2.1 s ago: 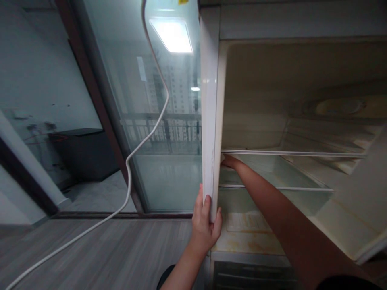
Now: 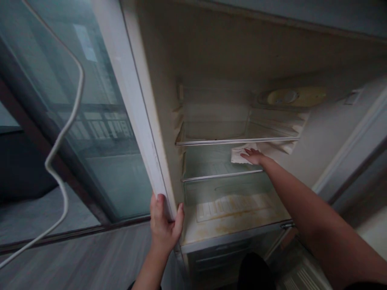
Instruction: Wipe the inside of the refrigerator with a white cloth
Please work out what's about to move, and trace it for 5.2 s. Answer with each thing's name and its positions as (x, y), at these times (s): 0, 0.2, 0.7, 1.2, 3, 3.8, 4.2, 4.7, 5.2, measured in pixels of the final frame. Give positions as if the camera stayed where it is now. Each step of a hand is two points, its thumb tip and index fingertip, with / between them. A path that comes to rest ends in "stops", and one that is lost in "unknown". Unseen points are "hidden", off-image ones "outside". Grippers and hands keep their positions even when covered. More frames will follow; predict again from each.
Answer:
white cloth: (243, 155) (246, 161) (196, 171) (193, 177) (269, 170) (259, 170) (263, 169) (293, 163) (285, 165)
right hand: (241, 154)/(244, 149) (244, 162)/(246, 156) (189, 178)/(190, 165) (188, 190)/(188, 180) (275, 162)/(286, 148) (260, 178)/(262, 171) (259, 178)/(262, 170) (275, 171)/(282, 169) (280, 168)/(283, 161)

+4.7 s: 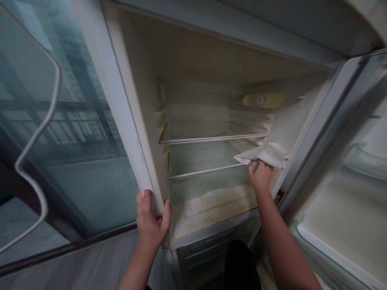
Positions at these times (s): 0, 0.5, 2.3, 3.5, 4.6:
white cloth: (265, 155) (259, 158) (179, 232) (226, 207) (219, 209)
right hand: (251, 164)/(257, 161) (255, 161)/(258, 154) (177, 219)/(173, 209) (229, 204)/(235, 193) (222, 202)/(224, 193)

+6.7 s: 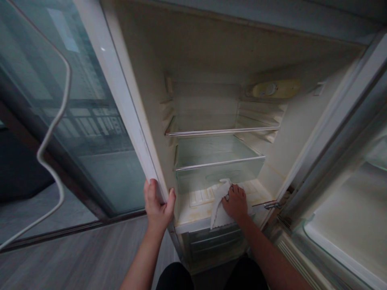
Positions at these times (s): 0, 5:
white cloth: (221, 203) (269, 202)
clear plastic crisper drawer: (219, 176) (231, 207)
left hand: (173, 192)/(152, 183) (173, 189)/(153, 171)
right hand: (225, 197)/(228, 190) (262, 208)/(262, 207)

